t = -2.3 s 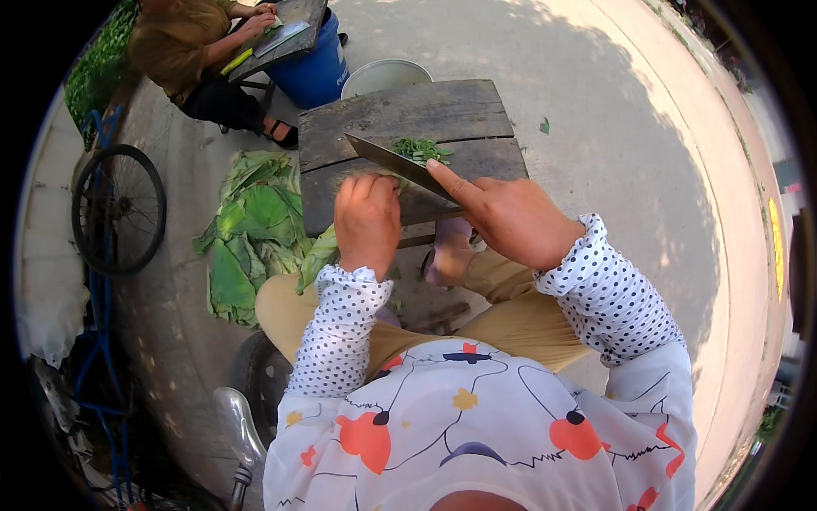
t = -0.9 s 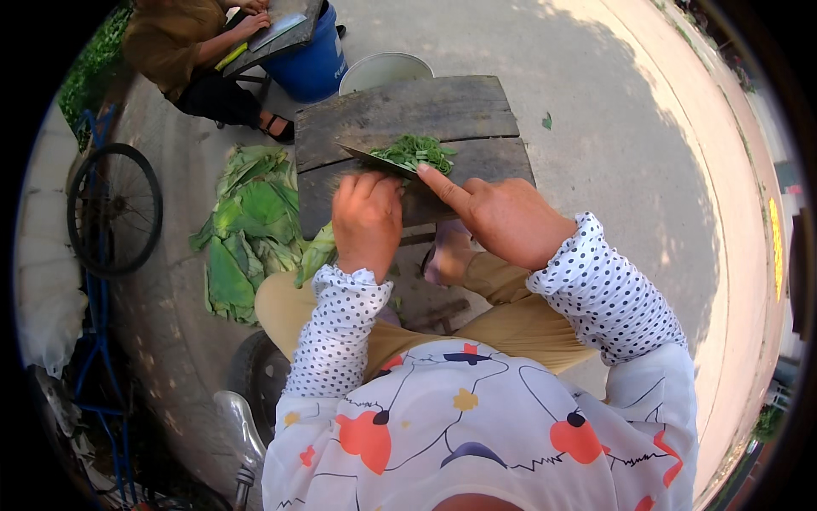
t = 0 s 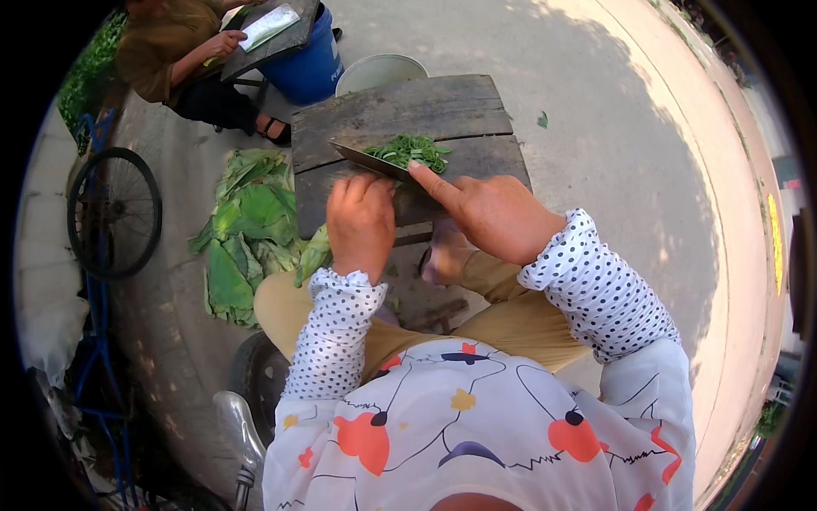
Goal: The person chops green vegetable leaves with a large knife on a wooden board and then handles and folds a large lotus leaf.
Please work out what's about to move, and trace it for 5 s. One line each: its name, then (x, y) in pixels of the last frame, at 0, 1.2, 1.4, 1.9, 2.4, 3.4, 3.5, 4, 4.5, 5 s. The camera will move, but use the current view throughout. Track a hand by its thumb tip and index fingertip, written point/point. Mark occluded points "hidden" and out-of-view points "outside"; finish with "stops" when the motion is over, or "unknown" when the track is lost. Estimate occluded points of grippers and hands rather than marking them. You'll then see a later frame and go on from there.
steel cleaver with black handle: (383, 166) (396, 172) (406, 182) (405, 144) (455, 99) (450, 107) stops
handful of chopped green leaf strips: (410, 153) (410, 153) (410, 153) (410, 153) (410, 153) (383, 172) (387, 162) (412, 66) (386, 86) hidden
left hand: (385, 192)/(391, 180) (383, 191)/(383, 182) (384, 196)/(385, 185) (380, 196)/(381, 186) (375, 198)/(373, 191) (376, 199)/(374, 192) (376, 199)/(374, 193) (378, 203)/(375, 196) (380, 208)/(378, 199) (377, 198)/(375, 192)
right hand: (467, 216)/(418, 164) (480, 223)/(434, 165) (491, 257)/(456, 187) (466, 191)/(443, 132) (499, 155)/(480, 122) (400, 179)/(380, 166) (400, 168)/(385, 156) (404, 53)/(398, 53) (385, 36)/(384, 34) (431, 186)/(414, 160)

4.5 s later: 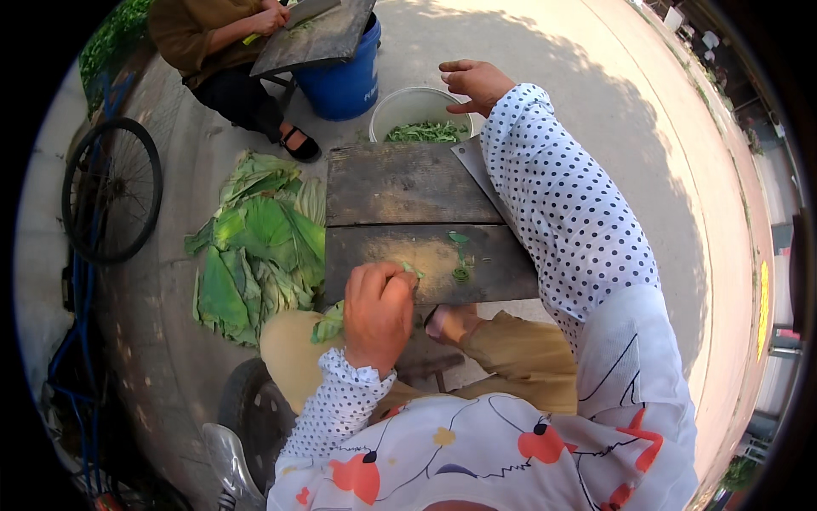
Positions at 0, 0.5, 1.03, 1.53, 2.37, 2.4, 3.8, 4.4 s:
steel cleaver with black handle: (477, 169) (477, 169) (477, 169) (497, 179) (474, 240) (474, 245) (471, 255) (465, 236)
rolled green lotus leaf: (331, 323) (331, 319) (331, 318) (340, 315) (363, 302) stops
small clump of green leaf scraps: (461, 264) (462, 269) (456, 120) hidden hidden hidden hidden hidden
left hand: (409, 284)/(409, 277) (407, 273)/(407, 268) (408, 271)/(408, 266) (420, 261)/(422, 255) (446, 254)/(451, 247) stops
right hand: (440, 76)/(437, 71) (463, 266)/(451, 235) (491, 120)/(486, 81) (522, 253)/(522, 215) (541, 307)/(536, 273) (541, 310)/(534, 272) (533, 342)/(529, 285) (532, 319)/(519, 265)

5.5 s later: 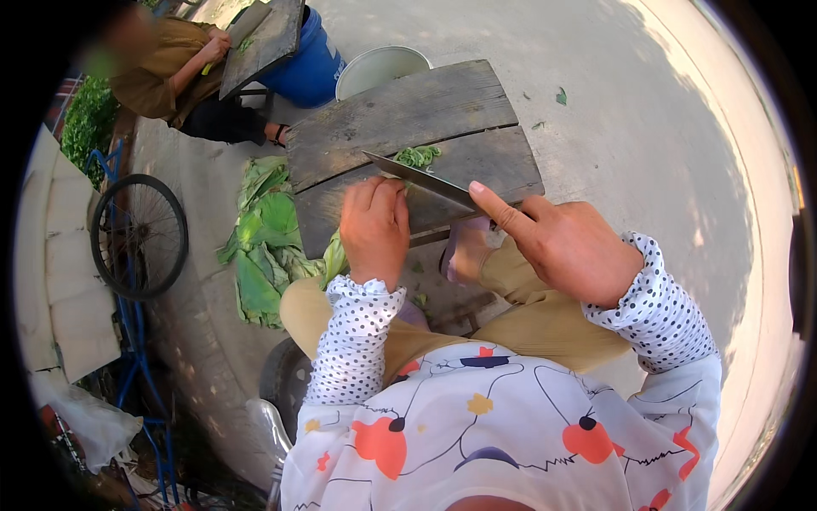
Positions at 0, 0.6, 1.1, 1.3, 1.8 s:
right hand: (523, 256)/(482, 187) (511, 227)/(459, 173) (528, 239)/(482, 189) (526, 239)/(478, 188) (515, 226)/(467, 174)

